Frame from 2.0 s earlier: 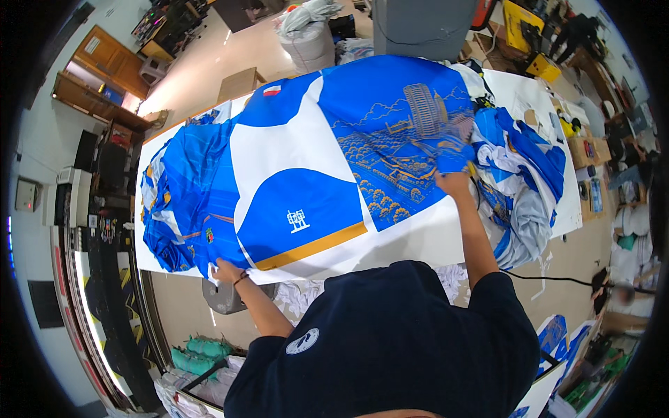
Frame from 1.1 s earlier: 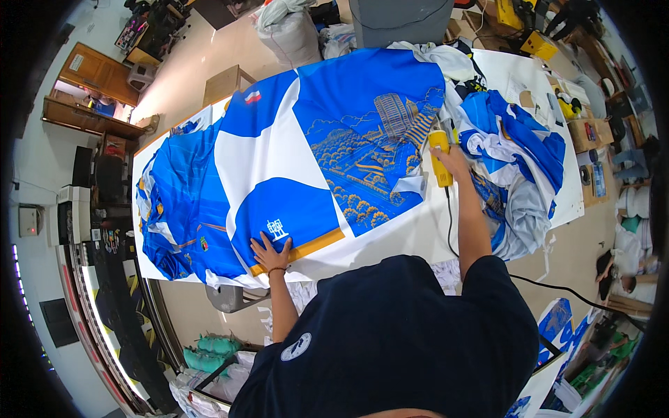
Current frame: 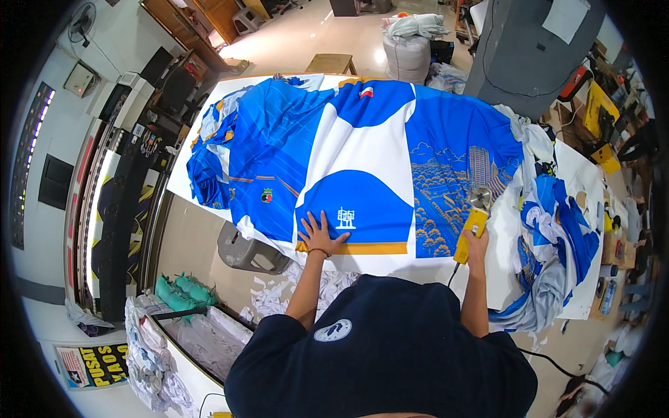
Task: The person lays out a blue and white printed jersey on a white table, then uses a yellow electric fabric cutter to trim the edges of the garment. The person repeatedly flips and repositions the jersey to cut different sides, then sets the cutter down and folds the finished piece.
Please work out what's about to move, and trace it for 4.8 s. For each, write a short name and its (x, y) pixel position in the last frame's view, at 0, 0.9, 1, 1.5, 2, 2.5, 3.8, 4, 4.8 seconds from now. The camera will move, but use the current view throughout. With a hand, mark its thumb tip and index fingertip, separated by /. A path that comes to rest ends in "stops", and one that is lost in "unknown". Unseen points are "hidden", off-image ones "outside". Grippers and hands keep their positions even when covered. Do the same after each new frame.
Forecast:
yellow electric fabric cutter: (475, 223) (480, 266) (479, 267) (468, 295) (450, 332) (451, 329) (448, 316) (447, 315) (447, 293)
blue and white printed jersey fabric: (329, 172) (356, 191) (355, 193) (359, 189) (358, 199) (360, 201) (354, 201) stops
left hand: (350, 237)/(321, 211) (344, 244)/(324, 218) (343, 247)/(323, 221) (368, 254)/(356, 223) (380, 286)/(389, 253) (381, 272)/(384, 241) (369, 259)/(363, 226) (363, 250)/(355, 219) (357, 240)/(345, 214)
right hand: (463, 231)/(471, 223) (468, 275)/(480, 267) (467, 277)/(479, 269) (453, 306)/(473, 296) (439, 343)/(462, 333) (444, 342)/(464, 327) (441, 328)/(461, 311) (440, 327)/(459, 310) (441, 307)/(459, 289)

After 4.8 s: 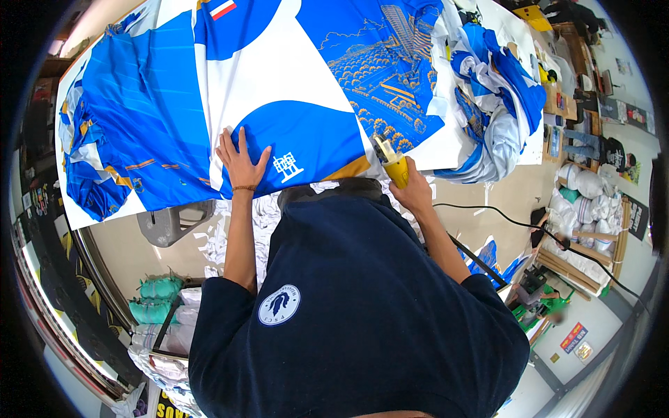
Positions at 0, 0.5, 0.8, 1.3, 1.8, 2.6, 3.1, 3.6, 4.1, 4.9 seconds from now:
yellow electric fabric cutter: (394, 166) (381, 132) (369, 105) (340, 55) (319, 23) (429, 103) (421, 136) (425, 134) (422, 118) (400, 130)
blue and white printed jersey fabric: (240, 110) (237, 108) (231, 104) (231, 100) (228, 92) (237, 95) (234, 90) (239, 91) (232, 104) (230, 118)
left hand: (269, 148)/(241, 127) (270, 148)/(244, 127) (271, 148)/(244, 128) (273, 149)/(246, 129) (273, 151)/(247, 132) (309, 172)/(289, 165) (262, 77)/(240, 59) (237, 91)/(215, 80) (251, 94)/(227, 78) (340, 129)/(333, 128)
right hand: (394, 183)/(406, 158) (381, 150)/(393, 123) (370, 125)/(383, 98) (342, 75)/(356, 51) (320, 41)/(333, 21) (420, 115)/(430, 99) (408, 145)/(419, 128) (411, 141)/(423, 131) (404, 123)/(424, 116) (388, 140)/(403, 125)

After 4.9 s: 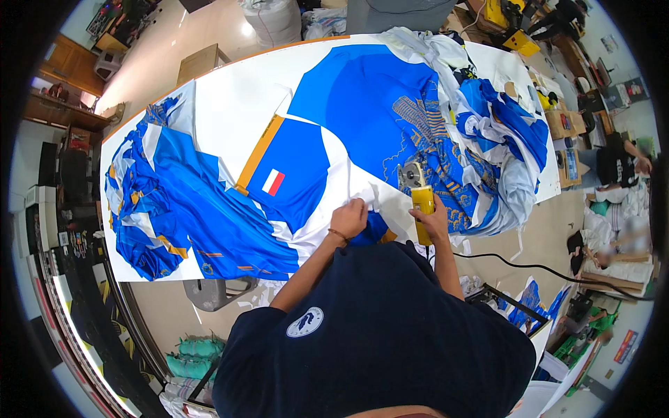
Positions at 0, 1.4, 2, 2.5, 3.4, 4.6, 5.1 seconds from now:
yellow electric fabric cutter: (421, 201) (368, 181) (368, 157) (354, 131) (307, 107) (469, 217) (471, 236)
blue and white printed jersey fabric: (272, 204) (265, 202) (262, 203) (264, 201) (263, 201) (233, 212) (233, 212)
blue jersey panel with gold pattern: (387, 120) (387, 120) (387, 120) (387, 120) (387, 120) (387, 120) (373, 141)
left hand: (368, 208)/(362, 208) (315, 224)/(310, 225) (313, 224)/(308, 225) (314, 227)/(306, 229) (315, 227)/(308, 230) (305, 124)/(286, 115) (329, 174)/(302, 139)
right hand: (411, 212)/(424, 196) (367, 197)/(384, 178) (373, 174)/(381, 150) (366, 148)/(363, 121) (323, 121)/(314, 98) (456, 222)/(462, 210) (460, 238)/(465, 230)

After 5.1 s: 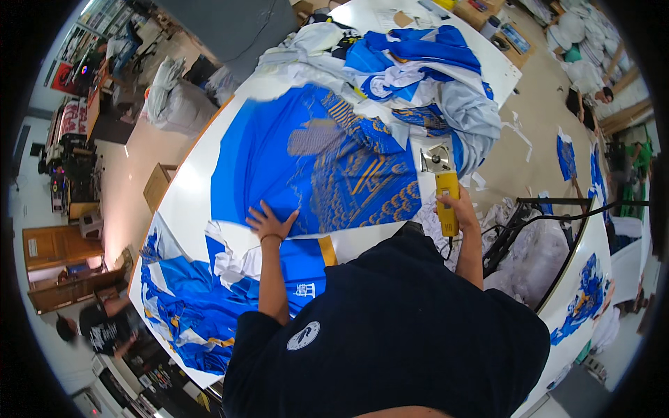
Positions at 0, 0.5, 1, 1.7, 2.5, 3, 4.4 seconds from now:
yellow electric fabric cutter: (446, 190) (401, 165) (382, 129) (376, 137) stops
blue and white printed jersey fabric: (240, 282) (240, 282) (240, 282) (240, 282) (245, 291) (298, 209) (331, 187)
blue jersey panel with gold pattern: (314, 162) (294, 199) (214, 235) (187, 364) hidden hidden hidden
left hand: (298, 214)/(260, 202) (319, 214)/(275, 202) (190, 260)/(183, 257) (167, 342)/(176, 362) (287, 218)/(287, 218) (378, 170)/(364, 150) (291, 171)/(277, 167)
right hand: (439, 197)/(442, 184) (399, 174)/(403, 165) (381, 128)/(389, 119) (376, 182)/(376, 172) (352, 221)/(355, 208) (344, 210)/(336, 201) (409, 183)/(393, 189)

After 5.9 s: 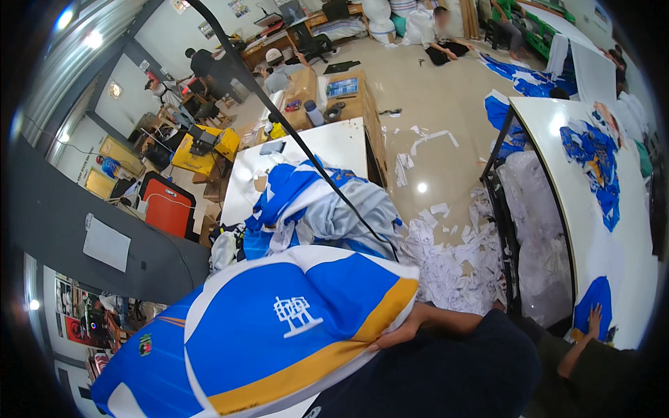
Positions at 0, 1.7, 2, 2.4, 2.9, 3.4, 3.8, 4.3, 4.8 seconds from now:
blue and white printed jersey fabric: (251, 334) (295, 376) (297, 395) (304, 403) outside (214, 386) outside (276, 401) (291, 397)
left hand: (144, 364)/(135, 362) outside (337, 382)/(327, 387) (338, 387)/(332, 388) outside outside unknown
right hand: (373, 349)/(361, 342) (355, 382)/(352, 375) (341, 357)/(336, 348) (338, 348)/(331, 349) (234, 349)/(215, 343) (171, 312)/(155, 308) (251, 299)/(228, 306) (326, 333)/(312, 336) (340, 320)/(333, 325)

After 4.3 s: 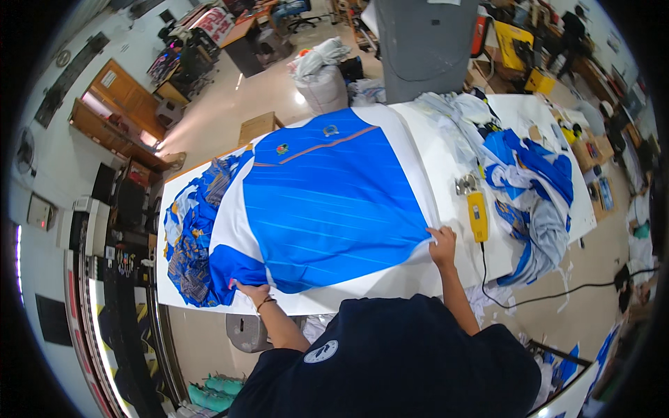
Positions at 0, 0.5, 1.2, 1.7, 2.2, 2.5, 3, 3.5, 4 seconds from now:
yellow electric fabric cutter: (476, 211) (476, 211) (476, 211) (476, 212) (476, 213) (476, 261) (470, 295) (469, 302) (467, 315)
blue and white printed jersey fabric: (324, 204) (334, 218) (344, 217) (346, 226) (350, 221) (349, 222) (347, 228) (344, 230) (350, 229)
left hand: (235, 276)/(240, 268) (245, 295)/(251, 290) (318, 274)/(291, 264) (323, 276)/(295, 264) (361, 265)/(339, 246) (326, 264)/(303, 253) (324, 272)/(301, 259) (314, 271)/(293, 259) (315, 257)/(298, 243)
right hand: (433, 243)/(427, 230) (448, 253)/(442, 247) (438, 270)/(447, 248) (471, 233)/(487, 222) (468, 223)/(476, 220) (465, 272)/(471, 263) (457, 306)/(468, 298) (455, 314)/(466, 307) (457, 332)/(475, 318)

